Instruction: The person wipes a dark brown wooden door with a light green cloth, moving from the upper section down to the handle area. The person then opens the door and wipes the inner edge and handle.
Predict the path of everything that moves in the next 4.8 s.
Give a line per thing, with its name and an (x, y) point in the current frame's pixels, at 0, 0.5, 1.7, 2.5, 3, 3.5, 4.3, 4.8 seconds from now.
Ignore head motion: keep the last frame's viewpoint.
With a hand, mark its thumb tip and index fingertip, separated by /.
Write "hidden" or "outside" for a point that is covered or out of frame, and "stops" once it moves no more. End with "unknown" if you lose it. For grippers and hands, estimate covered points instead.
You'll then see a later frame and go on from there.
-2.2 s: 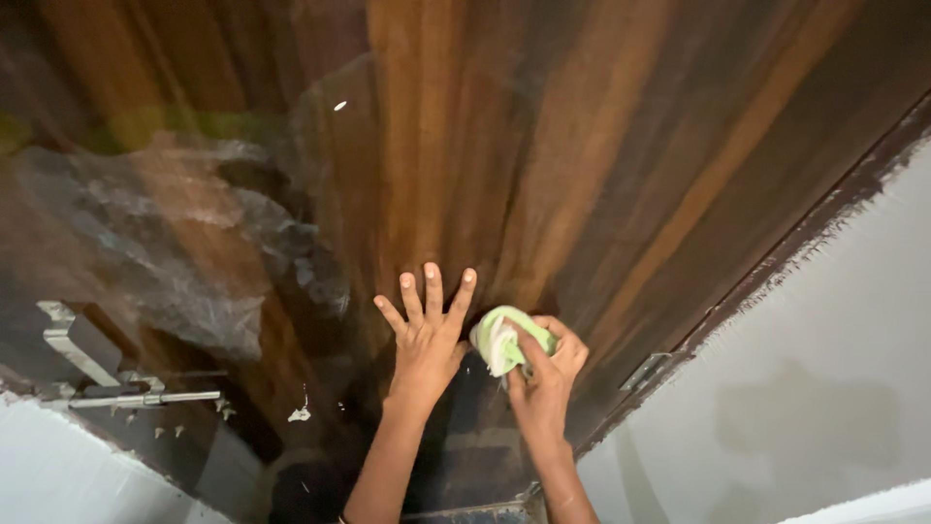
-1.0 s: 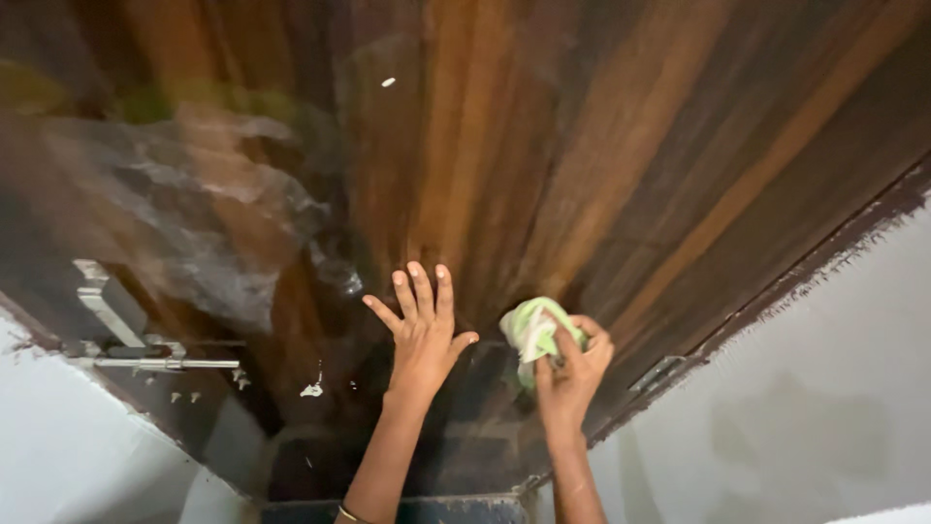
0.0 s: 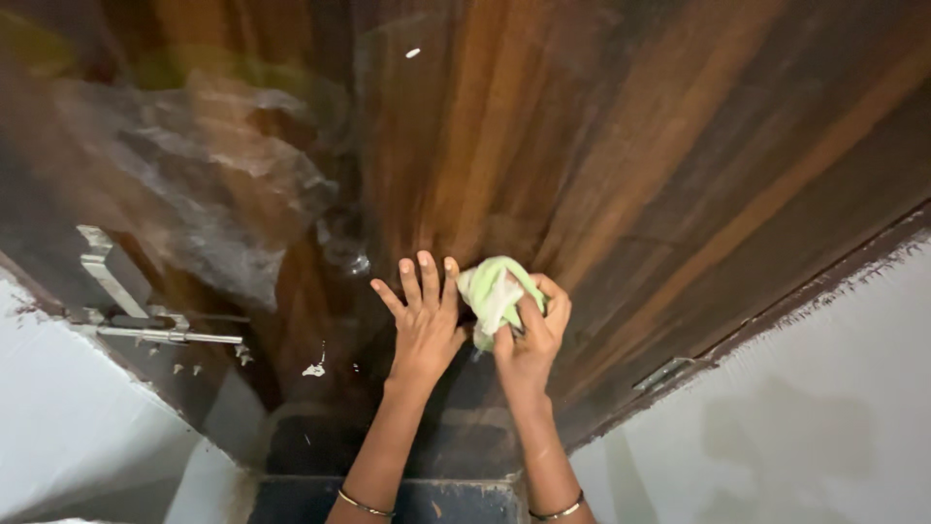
light green cloth: (496, 295) (555, 328) (242, 270) (157, 376) outside outside outside hidden
wooden door with a floral panel on one side: (444, 204) (444, 204) (188, 185) (151, 272) outside outside hidden hidden
left hand: (462, 322)/(447, 263) (462, 325)/(446, 260) (98, 278)/(117, 273) (102, 324)/(153, 338) (11, 475)/(89, 464) outside outside unknown
right hand: (503, 316)/(508, 281) (556, 336)/(586, 314) (261, 291)/(251, 249) (185, 394)/(171, 348) outside outside unknown

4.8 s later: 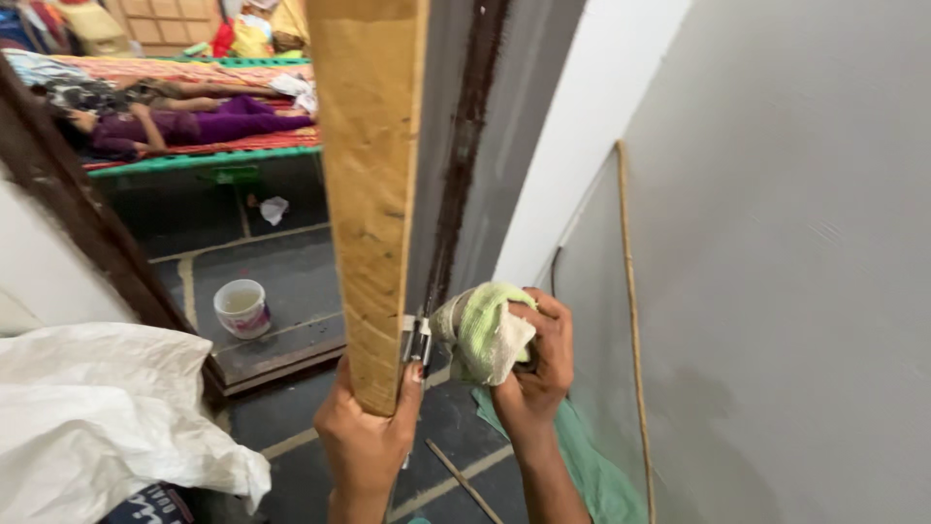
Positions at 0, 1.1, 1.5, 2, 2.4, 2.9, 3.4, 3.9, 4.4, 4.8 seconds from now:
light green cloth: (486, 332) (879, 413) (858, 430) (708, 395) (778, 284) (690, 335) (660, 377) (581, 375) (625, 408) (665, 412)
wooden door with a floral panel on one side: (375, 204) (647, 209) (620, 199) (619, 190) (615, 206) (622, 208) (627, 214) (625, 221) (609, 219) (621, 216)
left hand: (415, 368)/(373, 338) (707, 408)/(707, 370) (605, 351)/(616, 336) (586, 362)/(599, 359) (606, 359)/(614, 367) (606, 372)/(625, 378) (599, 368)/(618, 383) (576, 370)/(593, 392) (590, 340)/(614, 376) (594, 347)/(616, 378)
right hand: (484, 336)/(510, 304) (869, 409)/(891, 387) (847, 419)/(895, 429) (700, 391)/(735, 420) (767, 293)/(805, 286) (671, 338)/(684, 323) (635, 398)/(677, 381) (573, 375)/(604, 384) (599, 414)/(635, 417) (639, 407)/(690, 443)

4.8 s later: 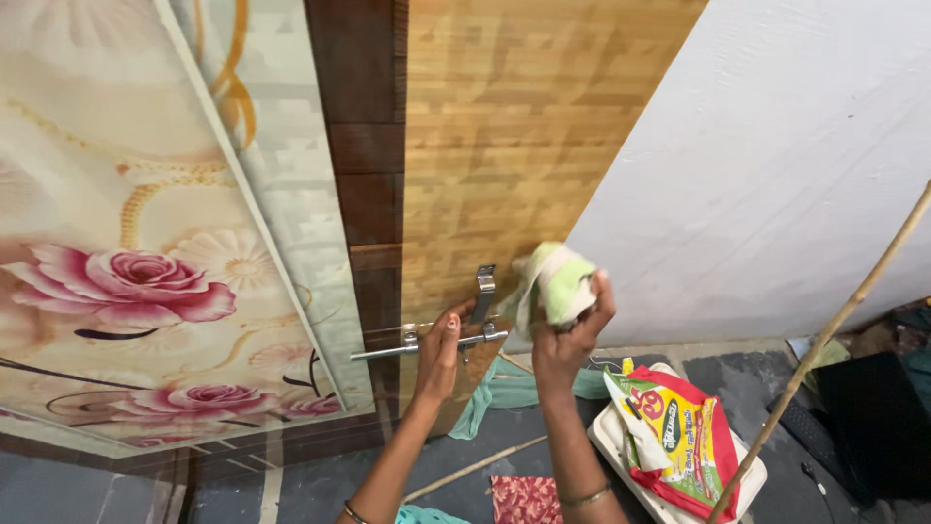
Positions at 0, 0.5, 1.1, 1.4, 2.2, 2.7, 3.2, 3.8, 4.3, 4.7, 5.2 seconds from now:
light green cloth: (553, 287) (497, 336) (511, 312) (495, 343) (473, 349) (463, 352) (640, 266) (597, 84) (553, 184) (647, 19) (580, 131)
wooden door with a floral panel on one side: (298, 211) (288, 210) (289, 217) (284, 213) (284, 213) (284, 213) (284, 213) (272, 191) (267, 183) (276, 204) (270, 211)
left hand: (452, 317)/(473, 302) (455, 318)/(473, 303) (452, 329)/(466, 317) (448, 357)/(436, 337) (406, 366)/(396, 346) (401, 363)/(394, 348) (453, 342)/(442, 324) (493, 307)/(492, 304) (497, 318)/(484, 298) stops
right hand: (539, 306)/(588, 283) (511, 345)/(509, 302) (516, 318)/(527, 280) (512, 364)/(507, 317) (473, 364)/(479, 325) (468, 359)/(482, 329) (648, 270)/(659, 238) (575, 113)/(578, 79) (531, 206)/(516, 213) (582, 57)/(581, 43) (558, 152)/(521, 180)

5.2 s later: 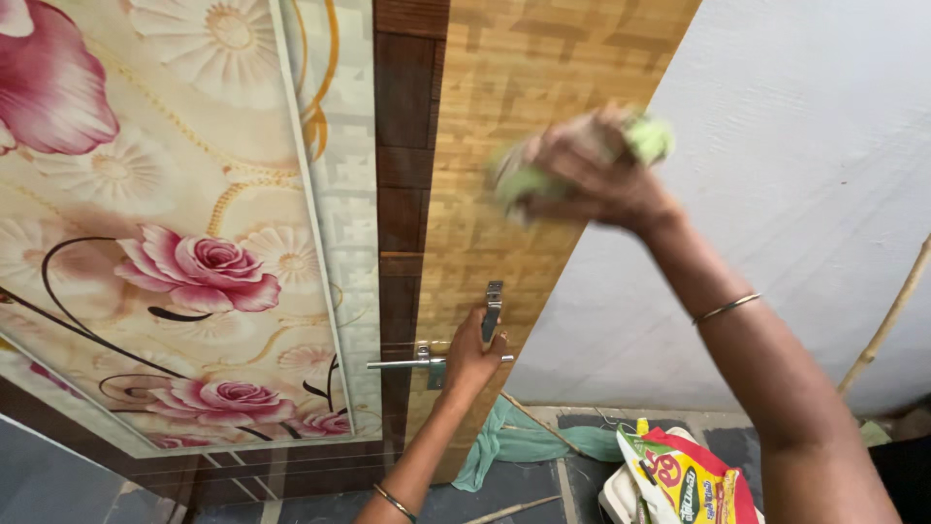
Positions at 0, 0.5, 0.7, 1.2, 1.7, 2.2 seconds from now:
light green cloth: (570, 164) (562, 160) (523, 236) (605, 63) (442, 208) (514, 120)
right hand: (555, 182)/(522, 199) (512, 189)/(514, 176) (486, 280)/(478, 260) (554, 95)/(558, 64) (408, 233)/(392, 223) (472, 148)/(459, 128)

